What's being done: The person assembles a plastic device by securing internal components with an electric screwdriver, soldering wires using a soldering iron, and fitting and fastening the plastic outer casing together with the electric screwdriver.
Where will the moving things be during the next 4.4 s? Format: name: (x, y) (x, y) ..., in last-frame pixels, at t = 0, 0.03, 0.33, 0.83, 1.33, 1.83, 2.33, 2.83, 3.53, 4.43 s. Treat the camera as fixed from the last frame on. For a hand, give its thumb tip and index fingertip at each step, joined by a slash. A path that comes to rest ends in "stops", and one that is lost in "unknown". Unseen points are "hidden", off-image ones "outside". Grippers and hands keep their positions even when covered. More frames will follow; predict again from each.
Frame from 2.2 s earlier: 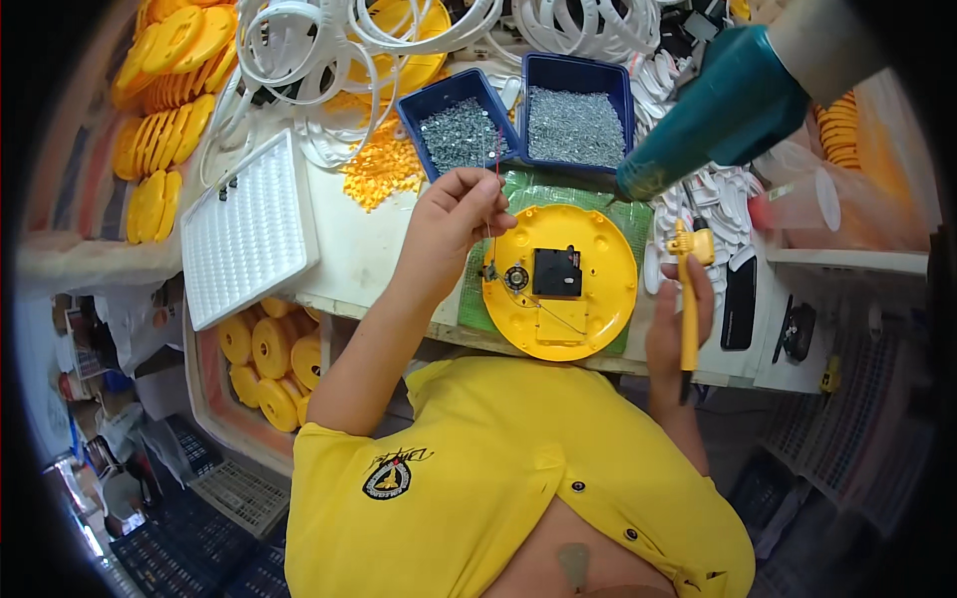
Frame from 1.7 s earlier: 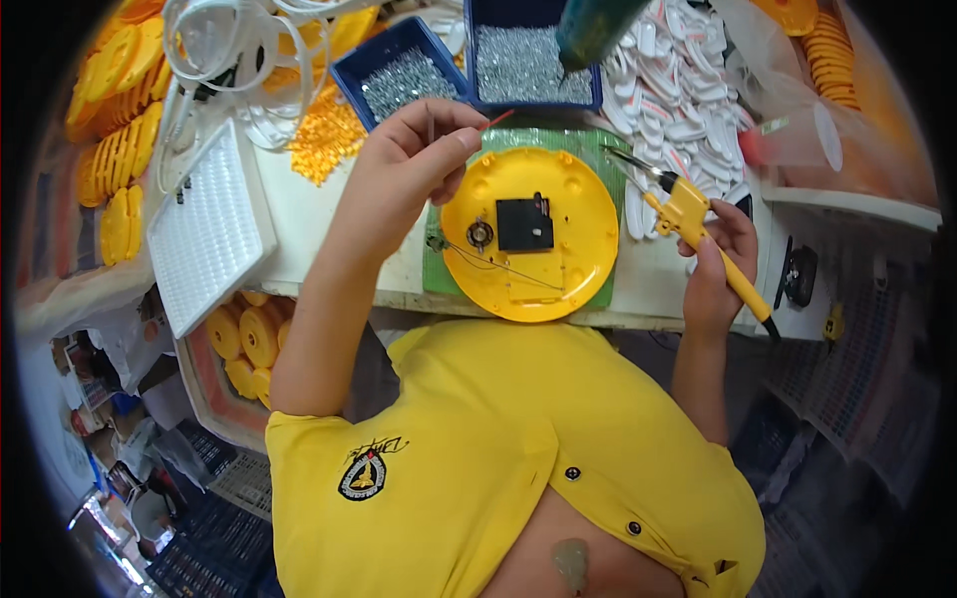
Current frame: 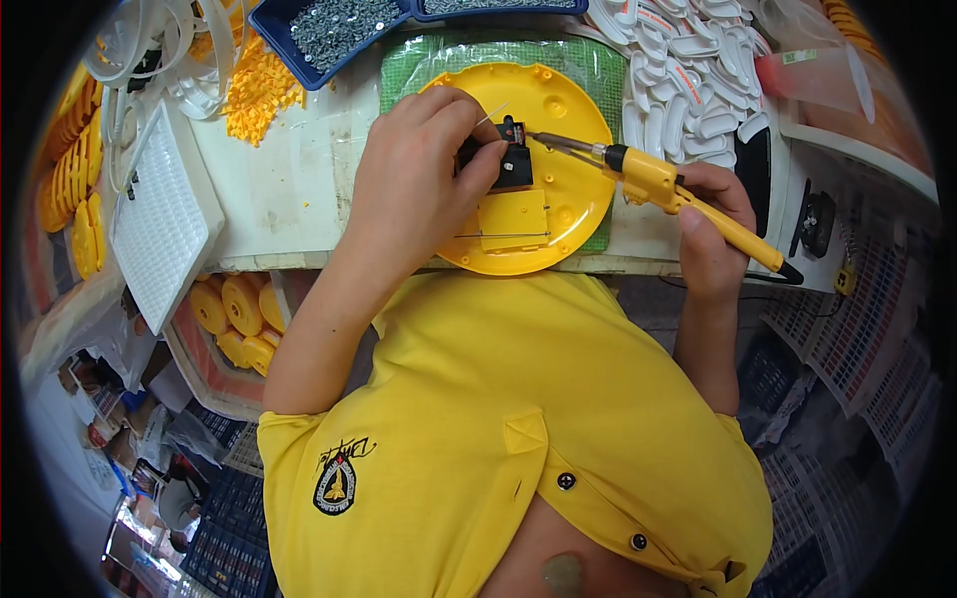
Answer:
yellow soldering iron: (662, 187) (665, 186) (666, 184) (662, 182) (665, 184) (659, 186) (654, 187) (655, 188) (672, 185) (853, 272)
left hand: (493, 153)/(478, 145) (493, 153)/(478, 145) (494, 152)/(479, 144) (478, 126)/(469, 110) (495, 139)/(494, 125) (498, 135)/(490, 127) (498, 133)/(488, 127) (498, 131)/(488, 125) (500, 131)/(488, 127) (466, 189)/(477, 111)
right hand: (680, 211)/(679, 172) (684, 210)/(682, 170) (688, 212)/(680, 164) (682, 211)/(675, 168) (683, 212)/(678, 167) (672, 213)/(674, 169) (668, 216)/(664, 169) (668, 215)/(664, 172) (680, 210)/(682, 168) (819, 271)/(836, 247)

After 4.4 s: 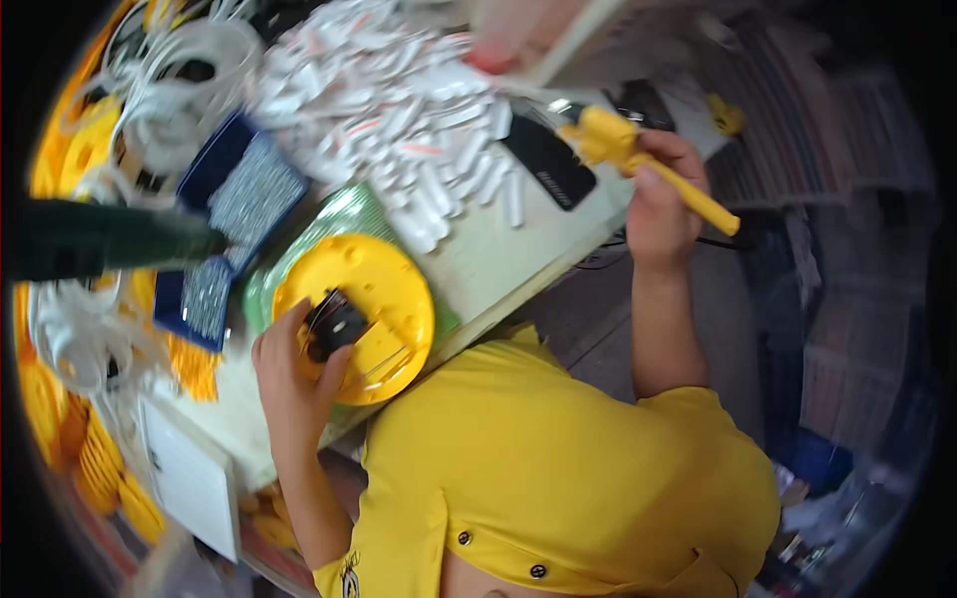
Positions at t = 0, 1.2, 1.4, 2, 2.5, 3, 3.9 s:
yellow soldering iron: (628, 152) (720, 146) stops
round yellow device base with black module: (353, 318) (328, 336) (327, 356) (324, 348) (334, 345) (339, 341) (341, 335)
small circuit board with thin wires: hidden (320, 395) (315, 387) hidden hidden hidden (313, 344)
left hand: (341, 355)/(305, 307) (343, 397)/(328, 379) (328, 389)/(326, 376) (209, 362)/(207, 358) (216, 356)/(213, 354) (215, 357)/(214, 355) (301, 349)/(311, 342)
right hand: (642, 170)/(642, 131) (355, 332)/(329, 324) (329, 393)/(300, 394) (333, 378)/(305, 376) (335, 368)/(307, 365) (335, 355)/(305, 353) (327, 344)/(296, 343)

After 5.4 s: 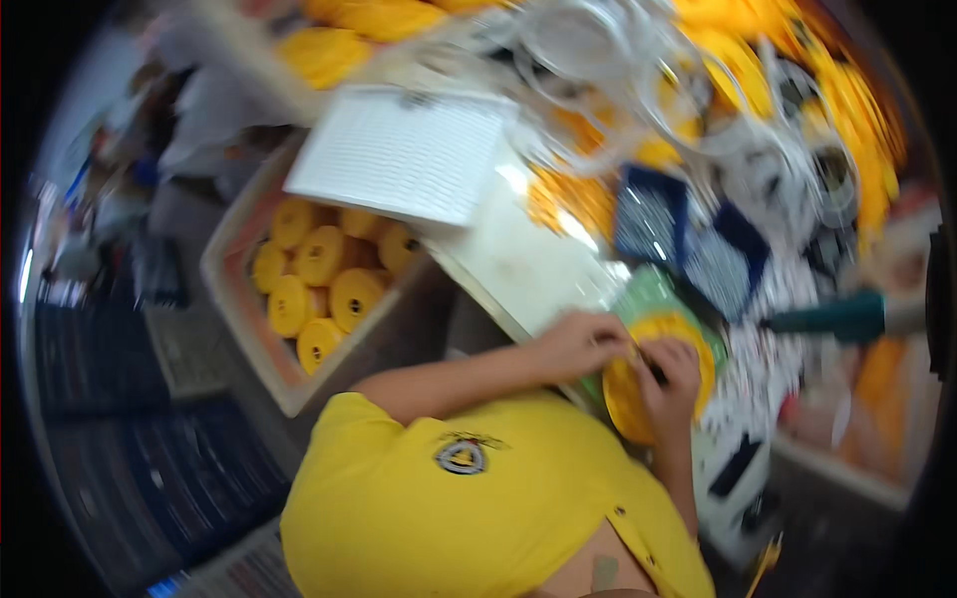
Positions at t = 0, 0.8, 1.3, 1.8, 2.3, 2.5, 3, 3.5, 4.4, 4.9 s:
small circuit board with thin wires: hidden (639, 361) (625, 347) (625, 340) (626, 343) (627, 343) (629, 341) (626, 342) hidden hidden
left hand: (623, 349)/(623, 346) (621, 359)/(637, 351) (619, 341)/(619, 334) (612, 327)/(619, 322) (620, 332)/(634, 320) (615, 339)/(648, 345) (615, 332)/(646, 335) (620, 353)/(643, 335) (625, 361)/(646, 333) (627, 364)/(645, 335)
right hand: (636, 362)/(645, 348) (631, 373)/(654, 329) (629, 368)/(639, 338) (632, 356)/(643, 335) (681, 361)/(689, 339) (681, 384)/(685, 363) (677, 392)/(682, 375) (736, 343)/(742, 341) (699, 337)/(700, 320) (695, 344)/(697, 324)

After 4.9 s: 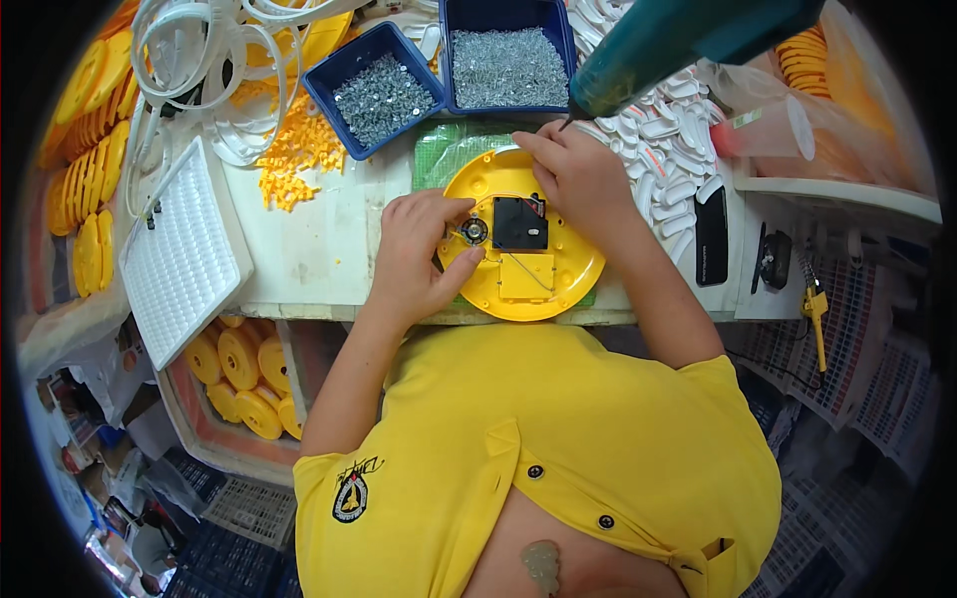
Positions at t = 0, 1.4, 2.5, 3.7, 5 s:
round yellow device base with black module: (522, 233) (513, 227) (507, 234) hidden (513, 252)
round yellow cover with center hole: hidden outside hidden (357, 303) (295, 239)
white plastic ring with screw tabs: hidden hidden hidden (456, 195) (302, 227)
left hand: (476, 251)/(466, 209) (471, 249)/(463, 211) (479, 241)/(464, 204) (244, 331)/(304, 248) (254, 294)/(242, 245)
right hand: (542, 163)/(525, 141) outside unknown

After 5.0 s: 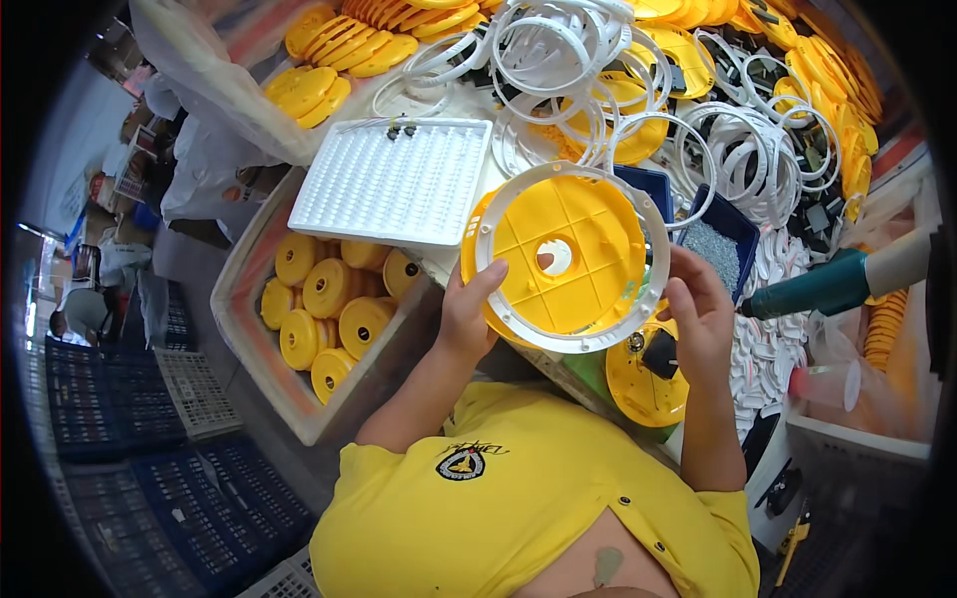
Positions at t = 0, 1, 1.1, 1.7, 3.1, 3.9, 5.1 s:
round yellow cover with center hole: (553, 259) (578, 282) (579, 283) (591, 247) (609, 307) (690, 365) (659, 359)
white plastic ring with screw tabs: (571, 257) (577, 288) (578, 288) (594, 253) (611, 312) hidden hidden
left hand: (499, 263)/(504, 226) (476, 290)/(510, 236) (490, 299)/(510, 237) (513, 234)/(528, 240) (552, 264)/(557, 269) (607, 303)/(612, 283) (608, 321)/(623, 308)
right hand: (669, 279)/(661, 252) (663, 251)/(666, 228) (665, 251)/(670, 229) (656, 316)/(657, 281) (687, 297)/(674, 280) (698, 393)/(722, 352) (660, 377)/(676, 349)

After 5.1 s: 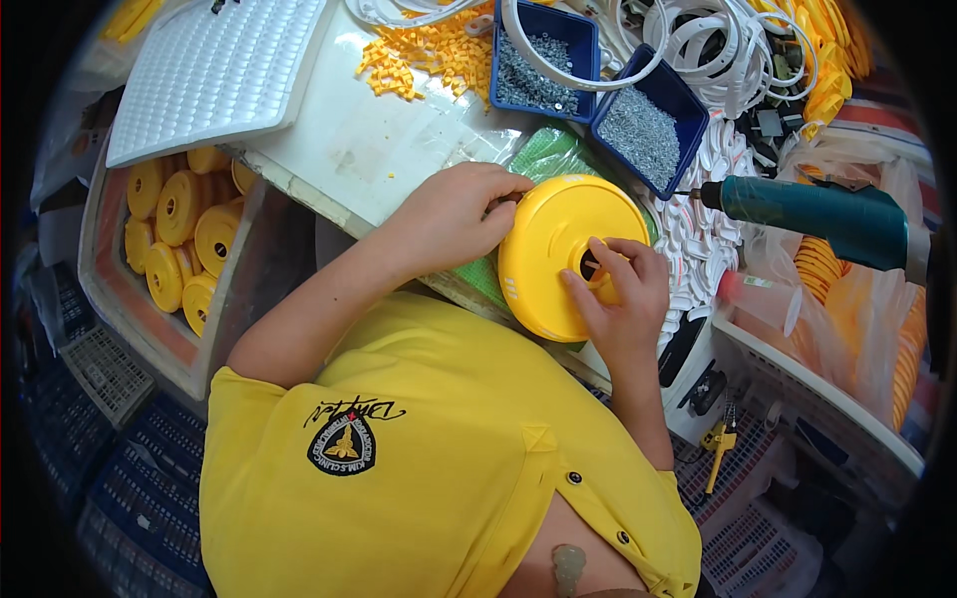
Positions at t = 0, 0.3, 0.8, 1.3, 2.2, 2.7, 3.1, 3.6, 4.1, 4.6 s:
round yellow device base with black module: (570, 262) (575, 265) (605, 256) (604, 271) (561, 230) (575, 234) (573, 233) (573, 233) (573, 233) hidden
round yellow cover with center hole: (576, 257) (579, 263) (601, 284) (594, 305) (564, 245) hidden hidden hidden hidden hidden
white plastic ring: (583, 21) (583, 21) (583, 21) (583, 21) (583, 21) (580, 20) outside hidden hidden hidden
curved white label insert with orange lettering: hidden hidden (669, 232) (624, 269) hidden hidden hidden hidden hidden hidden
left hand: (506, 206)/(526, 187) (538, 230)/(537, 198) (551, 271)/(554, 208) (561, 282)/(563, 209) (490, 253)/(526, 248) (531, 76)/(551, 62) outside (609, 109)/(612, 97) (619, 85)/(610, 75) (637, 87)/(622, 80)
right hand: (576, 279)/(599, 247) (579, 281)/(599, 252) (680, 285)/(683, 252) (659, 324)/(653, 267) (569, 314)/(595, 294) (648, 230)/(656, 223) (646, 147)/(659, 136) (621, 126)/(620, 118) (631, 117)/(634, 112) (637, 310)/(637, 310)

